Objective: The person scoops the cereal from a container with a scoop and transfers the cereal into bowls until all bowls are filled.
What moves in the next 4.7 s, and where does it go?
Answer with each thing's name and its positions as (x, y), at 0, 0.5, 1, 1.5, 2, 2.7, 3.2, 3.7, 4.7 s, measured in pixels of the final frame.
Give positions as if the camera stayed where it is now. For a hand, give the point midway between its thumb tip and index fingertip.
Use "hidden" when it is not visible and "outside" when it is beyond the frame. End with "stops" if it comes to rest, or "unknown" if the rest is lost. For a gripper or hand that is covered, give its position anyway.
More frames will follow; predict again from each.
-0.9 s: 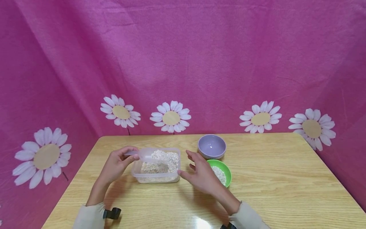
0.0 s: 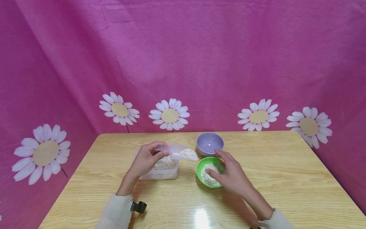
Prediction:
translucent plastic scoop: (179, 152) (193, 156) (200, 158) (201, 158) (197, 154) (174, 150) (149, 150) (140, 151) (149, 152)
left hand: (172, 150) (187, 152) (194, 153) (196, 153) (193, 150) (168, 147) (144, 148) (137, 147) (147, 149)
right hand: (212, 157) (220, 160) (219, 168) (219, 170) (219, 170) (216, 159) (193, 157) (179, 158) (176, 158)

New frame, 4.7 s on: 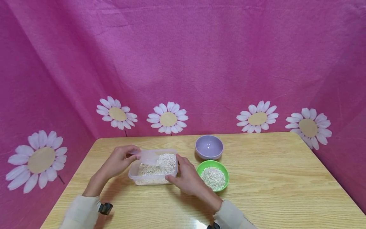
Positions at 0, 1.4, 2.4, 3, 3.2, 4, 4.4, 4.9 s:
translucent plastic scoop: (148, 156) (152, 158) (151, 152) (169, 143) (176, 141) (192, 139) (195, 141) (196, 137)
left hand: (145, 153) (147, 156) (145, 151) (165, 142) (171, 140) (187, 137) (191, 138) (194, 133)
right hand: (174, 162) (175, 160) (184, 156) (203, 150) (209, 147) (219, 146) stops

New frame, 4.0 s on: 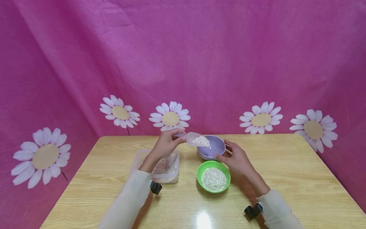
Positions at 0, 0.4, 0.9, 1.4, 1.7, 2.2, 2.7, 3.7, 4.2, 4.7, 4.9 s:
translucent plastic scoop: (194, 139) (197, 141) (198, 137) (197, 136) (191, 138) (173, 141) (152, 148) (141, 155) (146, 159) (159, 164) (162, 164)
left hand: (189, 137) (192, 138) (196, 133) (193, 133) (187, 134) (168, 139) (148, 147) (138, 151) (144, 156) (155, 160) (158, 161)
right hand: (221, 146) (220, 147) (220, 147) (220, 147) (221, 145) (216, 145) (199, 151) (176, 161) stops

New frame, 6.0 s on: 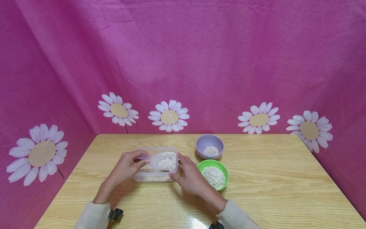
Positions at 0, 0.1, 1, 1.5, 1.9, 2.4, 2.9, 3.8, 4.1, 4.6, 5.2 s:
translucent plastic scoop: (157, 162) (155, 160) (147, 150) (158, 143) (171, 137) (187, 135) (196, 140) (199, 139) (197, 135) (190, 135) (164, 141)
left hand: (154, 158) (152, 158) (140, 149) (153, 141) (165, 135) (181, 133) (192, 137) (196, 134) (195, 131) (186, 133) (159, 140)
right hand: (176, 160) (177, 160) (186, 153) (202, 147) (214, 144) (220, 143) (219, 145) (219, 146) (219, 146) (221, 144) (209, 146)

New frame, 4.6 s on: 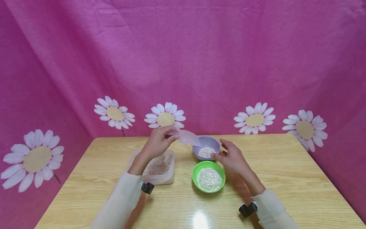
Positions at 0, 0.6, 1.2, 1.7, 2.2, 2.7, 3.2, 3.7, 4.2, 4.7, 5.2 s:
translucent plastic scoop: (186, 137) (160, 144) (142, 154) (136, 156) (138, 158) (148, 163) (158, 165) (156, 165) (145, 158) (144, 155) (152, 147)
left hand: (182, 135) (155, 142) (137, 152) (133, 152) (136, 154) (146, 159) (154, 162) (152, 161) (141, 155) (139, 152) (146, 145)
right hand: (217, 145) (205, 148) (182, 157) (173, 162) (171, 164) (171, 163) (171, 163) (171, 163) (176, 158) (180, 156) (191, 150)

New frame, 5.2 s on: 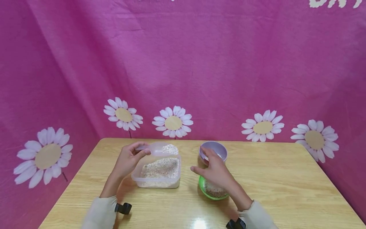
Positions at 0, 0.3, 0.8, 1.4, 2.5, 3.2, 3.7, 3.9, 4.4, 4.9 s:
translucent plastic scoop: (160, 149) (169, 143) (185, 141) (198, 144) (201, 147) (199, 141) (181, 145) (171, 147) (150, 156) (142, 159)
left hand: (154, 147) (163, 141) (180, 139) (193, 141) (198, 142) (196, 138) (176, 142) (165, 145) (146, 153) (139, 155)
right hand: (198, 154) (206, 151) (218, 148) (221, 150) (221, 153) (221, 153) (221, 149) (215, 151) (193, 158) (179, 166)

